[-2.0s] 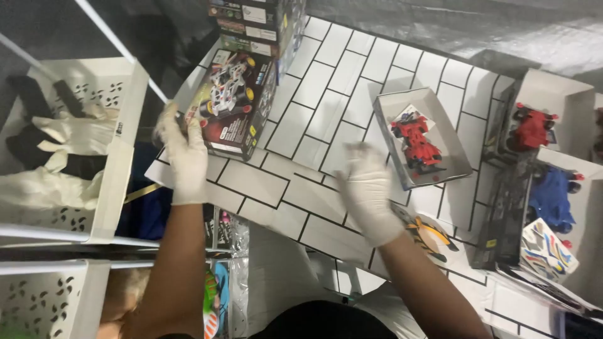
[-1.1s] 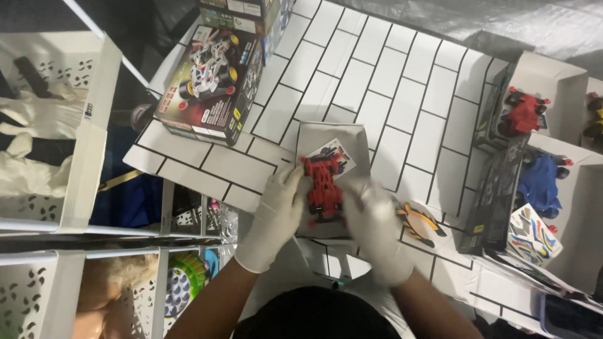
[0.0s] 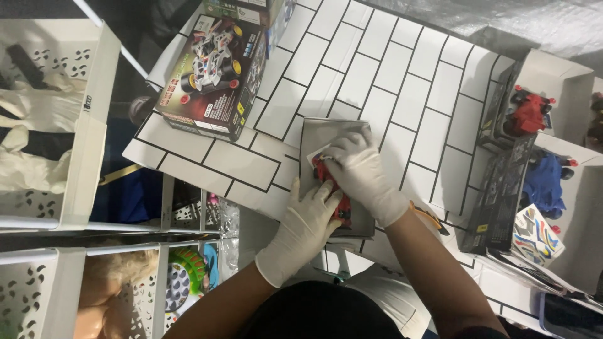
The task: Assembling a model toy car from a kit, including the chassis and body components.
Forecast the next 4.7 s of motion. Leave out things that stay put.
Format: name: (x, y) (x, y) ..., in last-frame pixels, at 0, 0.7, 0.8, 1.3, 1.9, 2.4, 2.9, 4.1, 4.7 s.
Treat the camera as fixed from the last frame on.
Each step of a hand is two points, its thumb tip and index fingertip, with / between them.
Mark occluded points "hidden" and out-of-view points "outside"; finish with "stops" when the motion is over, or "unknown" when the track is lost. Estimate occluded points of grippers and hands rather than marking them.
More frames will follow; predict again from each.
red toy car body: (332, 186) (334, 185) (335, 187) (339, 170) (329, 155) (313, 148) (329, 170) (318, 160) (330, 166)
colorful sticker sheet: (325, 155) (356, 154) stops
left hand: (338, 222)/(340, 194) (334, 222)/(331, 186) (333, 221)/(330, 185) (341, 210)/(335, 167) (338, 153)/(332, 147) (324, 146)/(307, 133) (339, 165)/(326, 145) (322, 156)/(308, 139) (344, 182)/(325, 158)
right hand: (328, 163)/(327, 158) (347, 179)/(346, 163) (342, 190)/(345, 161) (350, 165)/(357, 141) (376, 175)/(379, 167) (331, 198)/(340, 195) (362, 198)/(358, 175) (349, 204)/(358, 188) (340, 205)/(346, 202)

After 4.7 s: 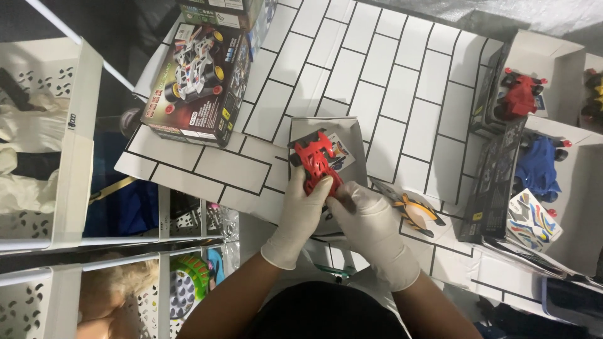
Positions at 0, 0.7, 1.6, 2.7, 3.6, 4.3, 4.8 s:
red toy car body: (318, 164) (323, 167) (310, 161) (339, 197) stops
black toy car chassis: hidden hidden hidden (327, 188) (314, 198) (314, 198) (307, 194)
left hand: (331, 179)/(312, 156) (332, 186)/(323, 158) (310, 159)/(306, 145) (328, 179)/(322, 164) (342, 176)/(348, 149) (319, 154)/(322, 132) (295, 181)/(296, 160)
right hand: (330, 203)/(335, 199) (330, 201)/(333, 215) (340, 207)/(349, 199) (336, 173)/(339, 165) (337, 165)/(337, 154) (333, 147)/(327, 136) (310, 182)/(308, 161)

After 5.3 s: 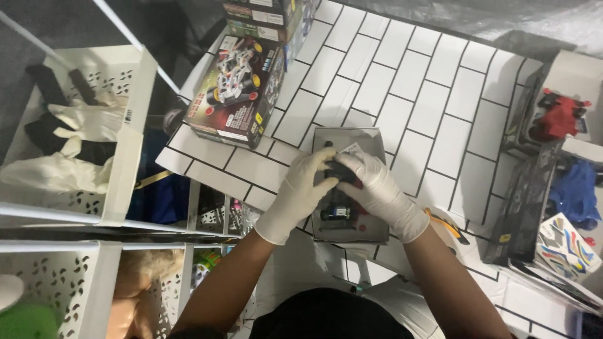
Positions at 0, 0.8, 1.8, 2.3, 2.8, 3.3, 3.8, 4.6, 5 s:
black toy car chassis: (338, 189) (354, 194) (347, 184) (347, 184) (347, 184) (349, 161) (347, 165) (336, 181) (330, 182)
axle with black wheel: hidden hidden (377, 150) (360, 154) (352, 139) (344, 139) stops
left hand: (337, 182)/(334, 155) (360, 184)/(367, 153) (371, 180)/(375, 141) (360, 167)/(362, 150) (335, 155)/(343, 134) (346, 182)/(344, 168) (346, 178)/(338, 162) (353, 189)/(357, 181) (346, 189)/(346, 184)
right hand: (333, 184)/(333, 158) (333, 181)/(338, 166) (379, 163)/(378, 150) (354, 164)/(357, 157) (365, 151)/(358, 142) (364, 161)/(371, 139) (364, 161)/(364, 146) (346, 183)/(349, 176) (350, 174)/(350, 168)

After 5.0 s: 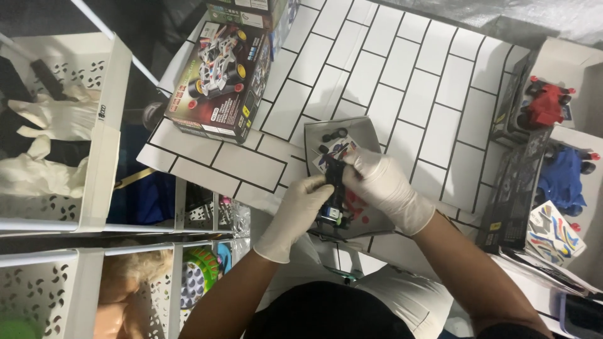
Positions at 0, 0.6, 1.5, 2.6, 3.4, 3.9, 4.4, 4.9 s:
black toy car chassis: (333, 190) (329, 184) (328, 181) (319, 174) (335, 175) (337, 178) (339, 185) (341, 193)
thin metal axle with wheel: hidden hidden hidden hidden (359, 191) (375, 191) (384, 183) (347, 163)
left hand: (341, 186)/(341, 181) (340, 182)/(333, 173) (337, 179)/(327, 169) (321, 193)/(324, 172) (354, 188)/(331, 174) (353, 189)/(343, 184) (350, 202)/(325, 170) (347, 173)/(355, 157)
right hand: (344, 169)/(343, 163) (335, 176)/(338, 171) (333, 177)/(335, 172) (353, 174)/(353, 167) (362, 190)/(358, 187) (389, 184)/(381, 178) (393, 191)/(381, 183) (348, 179)/(348, 169)

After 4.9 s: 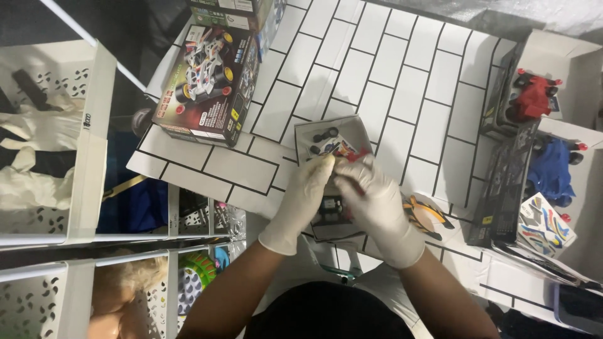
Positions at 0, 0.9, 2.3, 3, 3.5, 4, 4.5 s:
thin metal axle with wheel: (335, 162) (337, 140) (331, 136) hidden hidden hidden hidden
left hand: (336, 172)/(343, 156) (339, 144)/(340, 147) (320, 144)/(320, 131) (328, 140)/(331, 132) (326, 152)/(333, 137) (333, 154)/(334, 142) (311, 149)/(321, 129)
right hand: (337, 178)/(337, 169) (337, 146)/(337, 142) (343, 150)/(329, 131) (330, 152)/(331, 155) (323, 143)/(323, 139) (334, 151)/(334, 145) (336, 145)/(331, 134)

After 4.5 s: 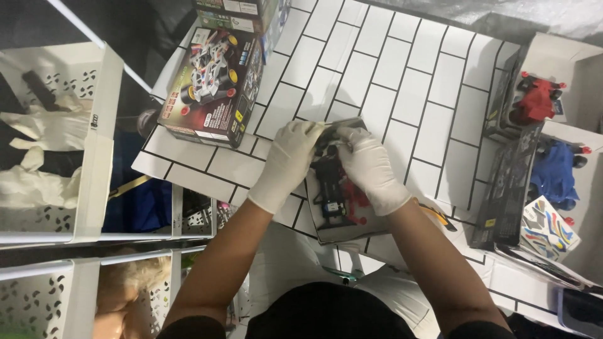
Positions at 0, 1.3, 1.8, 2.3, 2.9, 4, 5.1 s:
black toy car chassis: (331, 189) (328, 156) (333, 183) (336, 183) (333, 177) (333, 177) (333, 193)
orange-handled pliers: (434, 216) (434, 216) (434, 216) (429, 209) (424, 202) (378, 210) (418, 200)
left hand: (314, 150)/(325, 130) (320, 173)/(325, 149) (338, 192)/(325, 163) (341, 176)/(336, 162) (349, 195)/(358, 203) (333, 186)/(351, 195) (335, 177)/(319, 156)
right hand: (339, 146)/(335, 135) (348, 179)/(346, 163) (344, 204)/(344, 196) (362, 214)/(358, 199) (411, 212)/(432, 178) (380, 222)/(364, 199) (411, 215)/(425, 192)

